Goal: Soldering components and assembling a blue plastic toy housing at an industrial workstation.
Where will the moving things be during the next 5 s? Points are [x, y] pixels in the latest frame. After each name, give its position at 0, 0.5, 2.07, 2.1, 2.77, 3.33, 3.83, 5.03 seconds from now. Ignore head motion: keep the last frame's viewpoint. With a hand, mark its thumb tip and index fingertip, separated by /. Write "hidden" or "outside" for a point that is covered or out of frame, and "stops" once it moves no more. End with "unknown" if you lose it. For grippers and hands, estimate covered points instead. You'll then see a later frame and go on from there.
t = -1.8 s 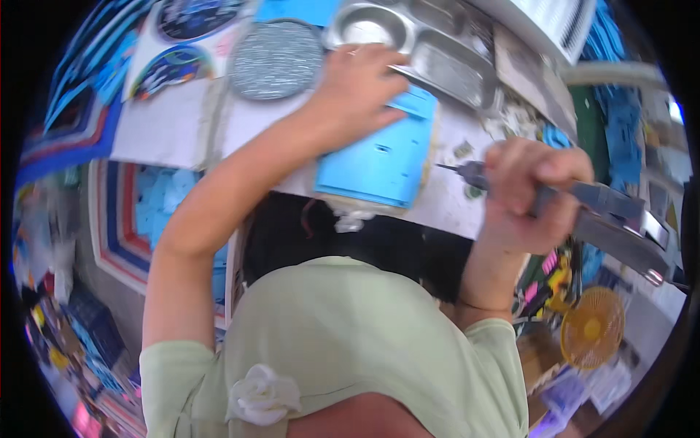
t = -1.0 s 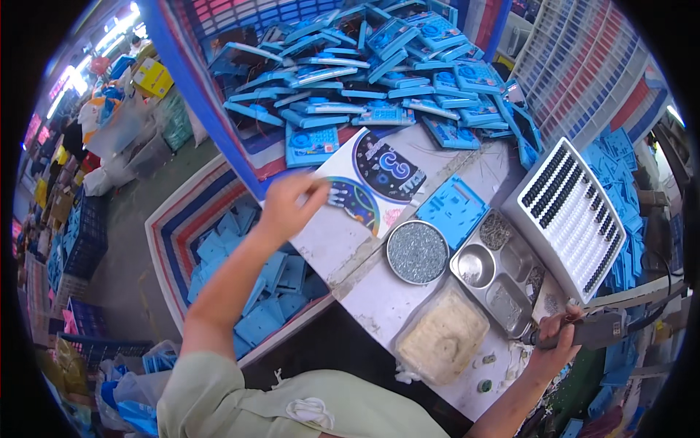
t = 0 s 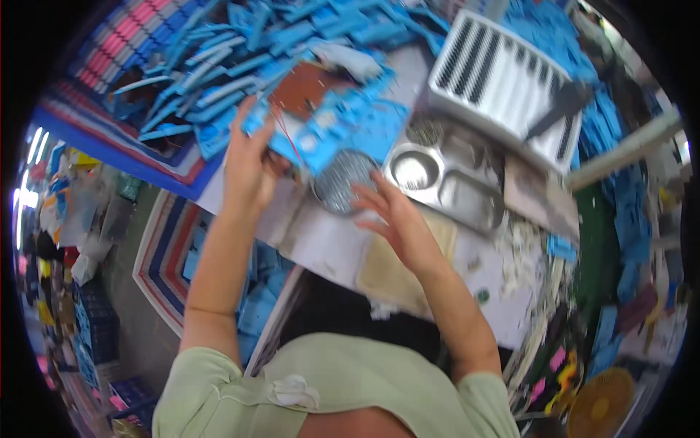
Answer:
open blue toy housing with circuit board: [317, 109] [409, 259] [410, 253] [409, 253] [408, 254] [410, 261] stops
small round black speaker: hidden hidden hidden hidden hidden [513, 52] hidden [413, 287]
left hand: [269, 124]/[259, 101] [365, 298]/[363, 252] [345, 318]/[348, 311] [343, 318]/[346, 310] [359, 299]/[364, 290] [349, 303]/[356, 295] [348, 299]/[352, 290] [365, 279]/[370, 268]
right hand: [388, 198]/[371, 175] [432, 264]/[453, 238] [368, 303]/[376, 286] [368, 304]/[376, 286] [398, 295]/[402, 276] [509, 49]/[508, 42] [584, 89]/[587, 86] [494, 251]/[500, 245]

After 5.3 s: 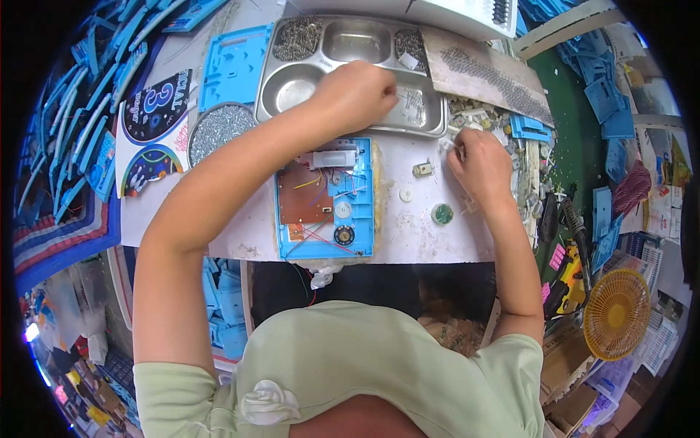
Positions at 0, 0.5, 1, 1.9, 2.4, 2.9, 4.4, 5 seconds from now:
small white plastic bracket: [451, 140] [447, 129] [442, 116] hidden hidden [474, 210] [350, 209] [347, 209]
left hand: [391, 102]/[382, 99] [418, 88]/[417, 83] [402, 74]/[394, 71] [331, 237]/[342, 225] [363, 248]/[370, 236] [339, 201]/[338, 193] [327, 201]/[323, 196] [327, 204]/[324, 200]
right hand: [457, 150]/[465, 148] [488, 150]/[489, 131] [453, 128]/[455, 114] [372, 215]/[356, 183] [396, 237]/[394, 223] [480, 230]/[477, 206] [374, 218]/[368, 205] [363, 216]/[359, 202]

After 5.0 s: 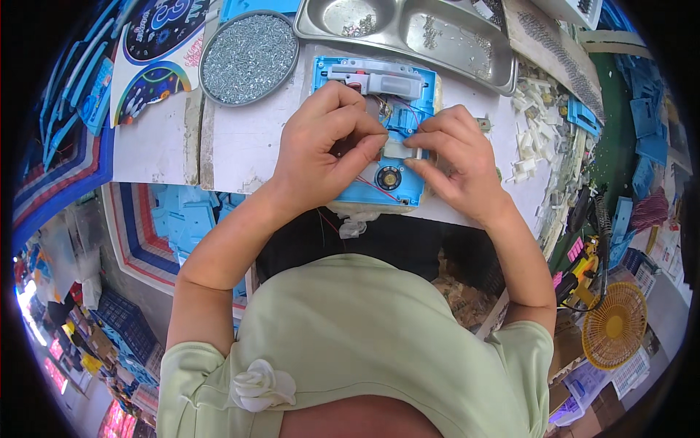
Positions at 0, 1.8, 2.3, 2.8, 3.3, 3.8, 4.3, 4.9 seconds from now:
small silver motor: hidden [450, 191] [501, 164] [521, 174] [538, 182] [528, 172] [526, 159] [488, 167]
left hand: [377, 140]/[375, 135] [435, 203]/[414, 183] [403, 127]/[382, 96] [342, 145]/[334, 126] [315, 67]/[314, 41] [431, 3]/outside [387, 24]/[377, 19] [393, 126]/[399, 113]
right hand: [414, 162]/[415, 145] [450, 185]/[455, 176] [494, 187]/[496, 136] [525, 189]/[535, 132] [535, 212]/[546, 161] [514, 192]/[525, 149] [506, 171]/[531, 138] [471, 186]/[495, 144]

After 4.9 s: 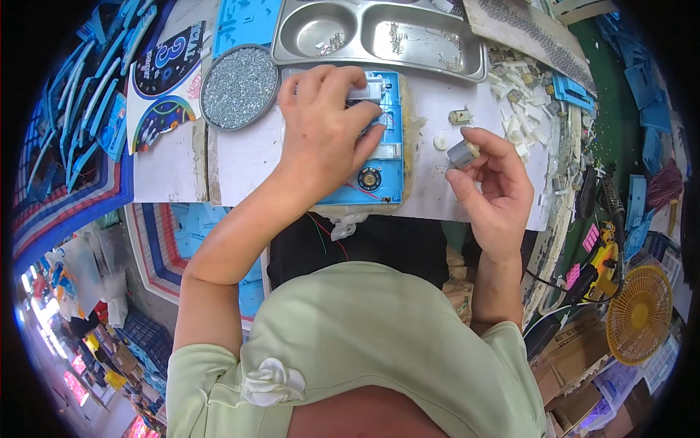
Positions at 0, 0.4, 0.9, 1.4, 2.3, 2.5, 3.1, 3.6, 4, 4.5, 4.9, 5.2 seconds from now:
small silver motor: [463, 153] [499, 151] [521, 145] [525, 155] [515, 162] [525, 162] [486, 167] [419, 181] [409, 179] [397, 198] [389, 207] [401, 196]
left hand: [369, 131]/[371, 117] [334, 161]/[342, 149] outside [377, 17]/[371, 13] [486, 19]/[475, 10] [487, 6]/[478, 2] [398, 156]/[408, 146] [387, 200]/[392, 174] [388, 202]/[389, 177] [371, 203]/[369, 193] [366, 204]/[363, 190] [355, 193]/[347, 162]
right hand: [449, 175]/[466, 130] [483, 170]/[500, 132] [506, 160]/[522, 126] [512, 172]/[530, 138] [499, 179]/[518, 140] [512, 178]/[531, 144] [492, 180]/[486, 154] [422, 201]/[418, 154] [406, 201]/[400, 157] [391, 209]/[394, 180] [387, 211]/[385, 193] [403, 203]/[403, 181]

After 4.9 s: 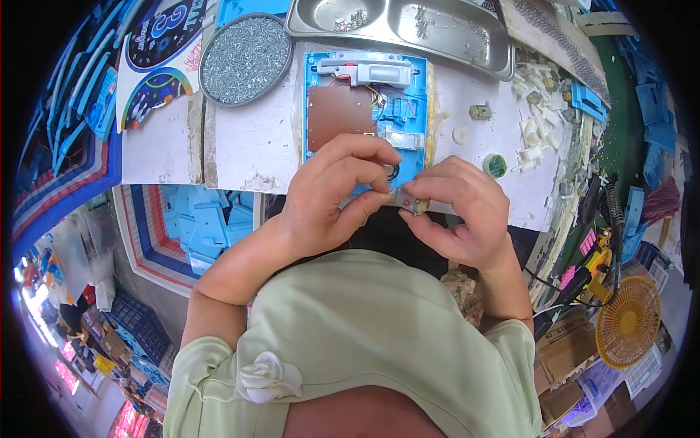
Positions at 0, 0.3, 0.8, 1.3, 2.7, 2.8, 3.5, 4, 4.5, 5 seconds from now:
small silver motor: [410, 201] [423, 190] [467, 119] [411, 109] hidden hidden hidden hidden hidden hidden
left hand: [383, 196]/[385, 182] [373, 184]/[371, 151] [378, 121]/[396, 107] [348, 153]/[366, 129] [349, 144]/[360, 126] [352, 144]/[364, 125] [325, 90]/[330, 62] [366, 103]/[370, 90] [351, 113]/[357, 100] [368, 126]/[381, 110]
right hand: [406, 206]/[412, 188] [422, 197]/[429, 176] [464, 135]/[467, 108] [419, 120]/[419, 100] [376, 85]/[365, 70] [378, 81]/[366, 63] [397, 102]/[396, 90] [402, 105]/[408, 99] [404, 103]/[413, 96] [376, 80]/[383, 63]

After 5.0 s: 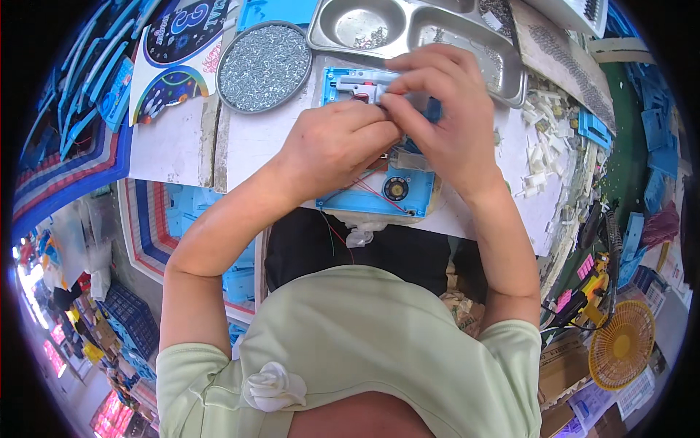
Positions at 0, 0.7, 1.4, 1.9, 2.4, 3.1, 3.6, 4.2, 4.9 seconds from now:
black soldering iron: [615, 243] [615, 243] [507, 173] [519, 174] [493, 216] [492, 217] [489, 217] [504, 220] [507, 214]
left hand: [381, 146]/[395, 132] [402, 135]/[406, 127] [404, 137]/[407, 128] [403, 139]/[410, 131] [401, 141]/[409, 133] [402, 142]/[413, 133] [403, 142]/[414, 132] [401, 142]/[412, 133] [400, 138]/[412, 127]
right hand: [393, 102]/[401, 85] [607, 267]/[603, 259] [444, 168]/[484, 123] [485, 167]/[510, 144] [459, 212]/[477, 195] [458, 210]/[476, 193] [454, 209]/[471, 194] [471, 210]/[489, 196] [468, 208]/[489, 193]

